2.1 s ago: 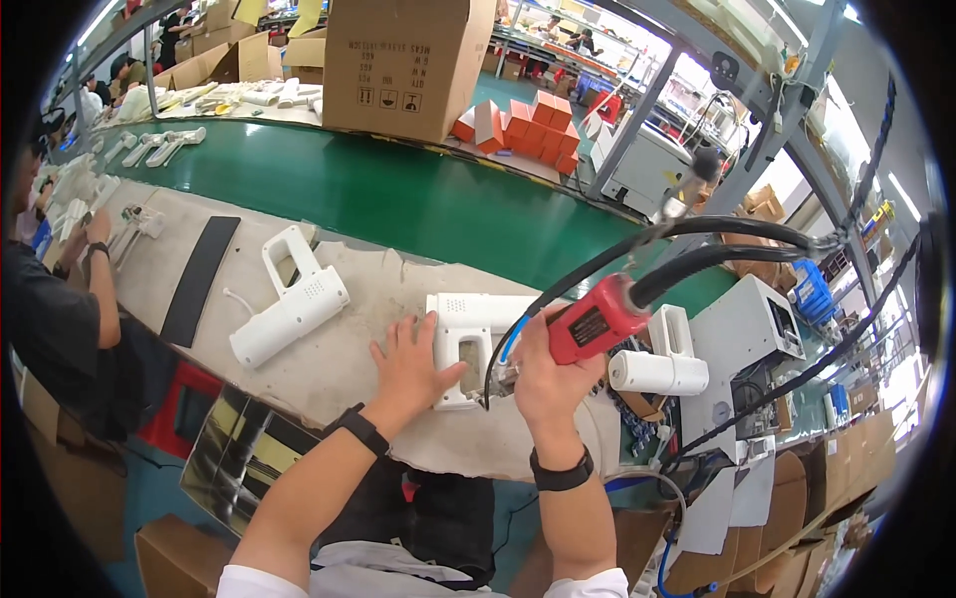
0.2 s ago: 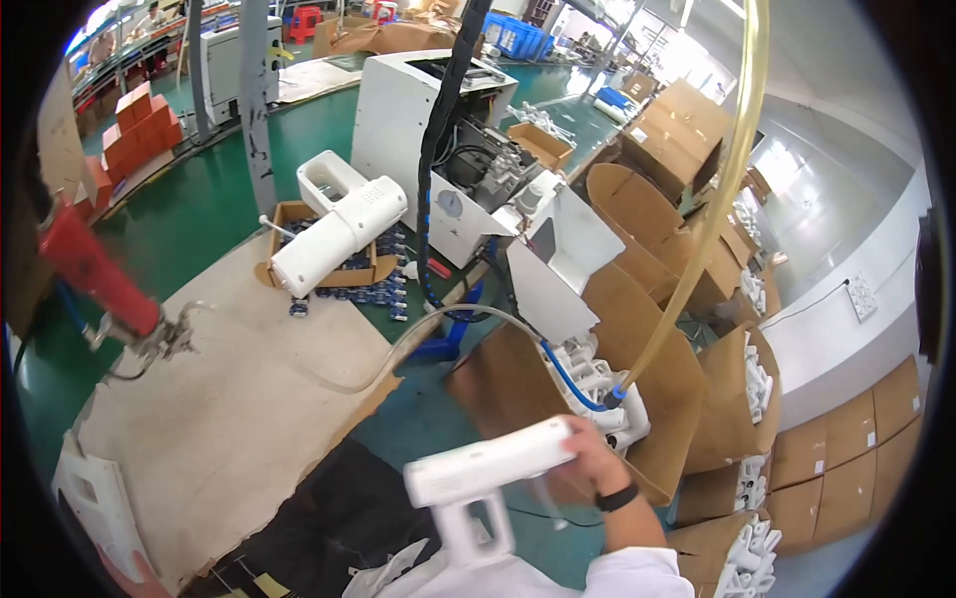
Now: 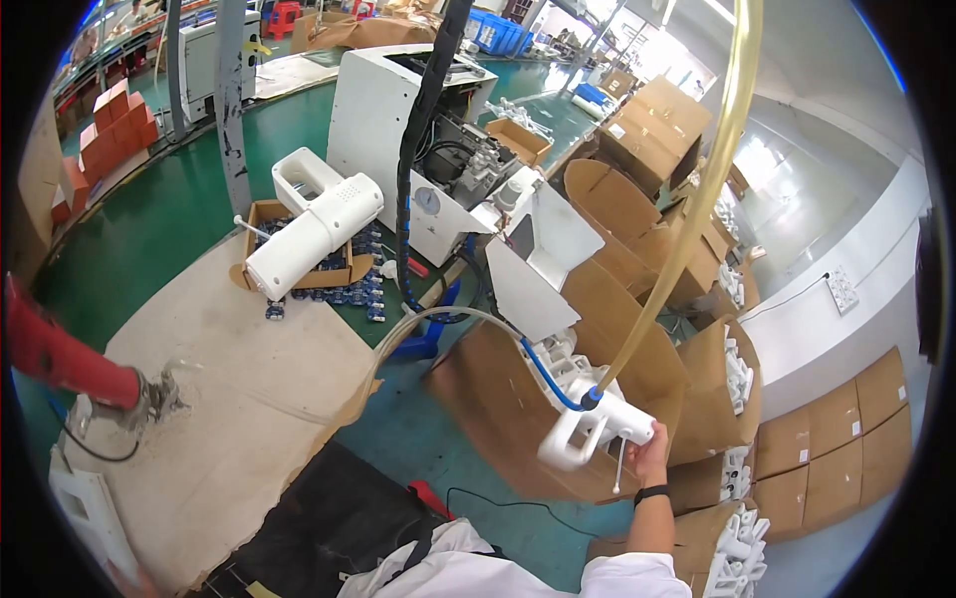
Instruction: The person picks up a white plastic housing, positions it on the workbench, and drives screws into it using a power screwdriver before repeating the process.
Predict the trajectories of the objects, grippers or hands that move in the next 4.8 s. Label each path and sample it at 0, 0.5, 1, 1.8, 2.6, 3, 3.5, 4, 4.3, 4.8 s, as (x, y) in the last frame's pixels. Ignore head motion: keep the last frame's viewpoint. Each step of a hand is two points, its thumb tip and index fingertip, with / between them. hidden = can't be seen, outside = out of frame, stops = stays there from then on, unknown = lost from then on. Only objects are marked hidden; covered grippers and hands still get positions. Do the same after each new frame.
red power screwdriver: (67, 359) (67, 359) (67, 359) (44, 326) (45, 366) (69, 360) (30, 326) (68, 334) (31, 349) (52, 339)
white plastic housing: (600, 422) (631, 411) (631, 411) hidden hidden hidden hidden hidden hidden hidden
white plastic housing: (93, 516) (136, 501) (151, 492) (157, 493) (159, 491) (164, 497) (193, 459) (188, 456) (186, 430) (184, 434)
left hand: (154, 548)/(114, 530) (178, 548)/(132, 489) (196, 467)/(160, 441) (201, 455)/(172, 434) (199, 451)/(171, 436) (192, 508)/(140, 456) (232, 472)/(181, 435) (228, 467)/(177, 428) (221, 445)/(171, 414) (200, 466)/(155, 438)
right hand: (658, 419)/(636, 421) (512, 538)/(458, 523) (73, 348)/(105, 183) (46, 337)/(52, 333) (54, 377)/(55, 367) (72, 373)/(75, 375) (37, 338)/(44, 330) (67, 357)/(73, 351) (47, 351)/(50, 342) (60, 344)/(70, 348)

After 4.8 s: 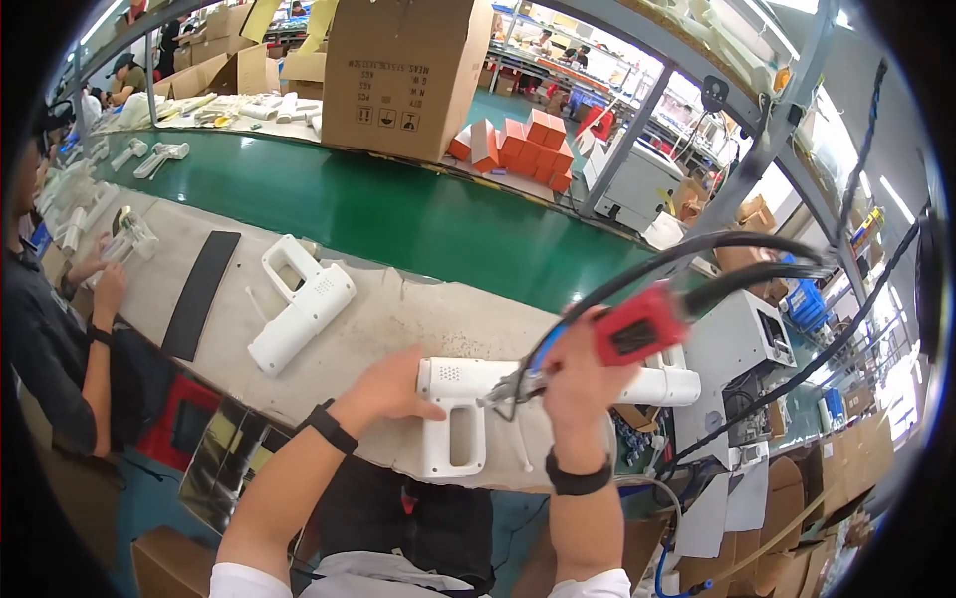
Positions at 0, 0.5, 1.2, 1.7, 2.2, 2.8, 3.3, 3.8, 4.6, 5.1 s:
red power screwdriver: (635, 329) (569, 280) (613, 308) (539, 318) (569, 323) (667, 350) (596, 342) (578, 336) (585, 300) (585, 300)
white plastic housing: (471, 392) (486, 403) (487, 387) (489, 394) (492, 392) (486, 346) (483, 345) (487, 342) (429, 451) (573, 582)
left hand: (449, 414)/(429, 361) (463, 426)/(436, 385) (467, 420)/(436, 356) (476, 433)/(442, 357) (478, 434)/(441, 358) (464, 387)/(429, 328) (462, 388)/(430, 332) (464, 384)/(435, 332) (343, 468)/(330, 385) (256, 381)/(297, 380)
right hand: (581, 309)/(576, 314) (515, 265)/(512, 271) (544, 289)/(549, 282) (484, 306)/(484, 311) (512, 319)/(514, 318) (616, 335)/(617, 337) (550, 330)/(557, 327) (499, 329)/(503, 325) (508, 492)/(544, 457) outside/(618, 597)

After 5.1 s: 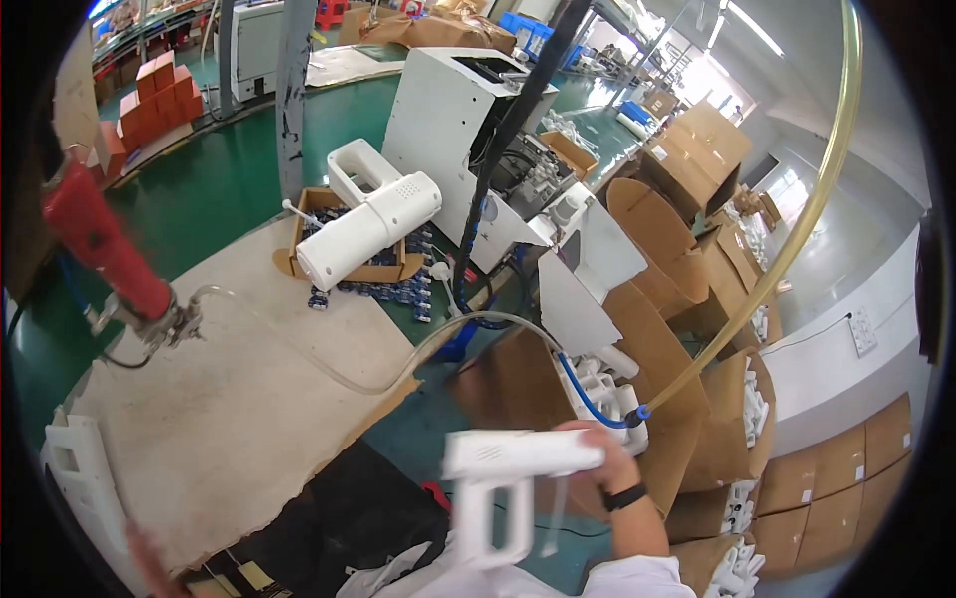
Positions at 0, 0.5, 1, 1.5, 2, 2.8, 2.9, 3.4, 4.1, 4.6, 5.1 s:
red power screwdriver: (112, 251) (112, 251) (112, 251) (304, 194) (281, 204) (280, 235) (274, 247) (280, 168) (253, 216) (284, 226) (358, 139)
white plastic housing: (87, 481) (99, 471) (113, 460) (175, 461) (175, 463) (174, 459) (170, 464) (199, 445) (200, 435) (201, 412) (196, 416)
right hand: (599, 447)/(572, 442) (622, 468)/(596, 481) (184, 375)/(215, 235) (126, 275)/(134, 268) (119, 283)/(126, 283) (129, 327)/(133, 324) (136, 331)/(139, 329) (57, 290)/(65, 289) (90, 309)/(100, 307) (117, 340)/(119, 337) (74, 271)/(83, 266)

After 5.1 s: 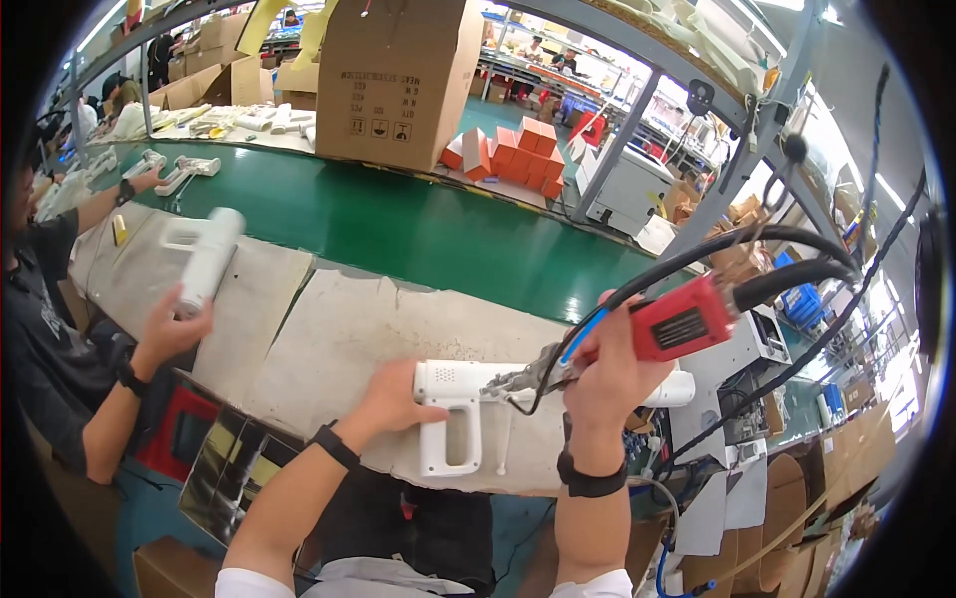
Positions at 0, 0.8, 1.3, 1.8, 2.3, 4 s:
red power screwdriver: (672, 324) (547, 287) (607, 317) (523, 320) (566, 316) hidden
white plastic housing: (468, 392) (484, 411) (487, 395) (485, 399) (489, 394) (489, 356)
left hand: (446, 416)/(421, 358) (472, 432)/(449, 393) (474, 420)/(446, 364) (477, 433)/(448, 365) (475, 427)/(443, 360) (476, 377)/(449, 321)
right hand: (607, 300)/(604, 300) (504, 284)/(501, 285) (543, 298)/(547, 296) (479, 318)/(480, 321) (512, 315)/(525, 311) (591, 328)/(600, 315)

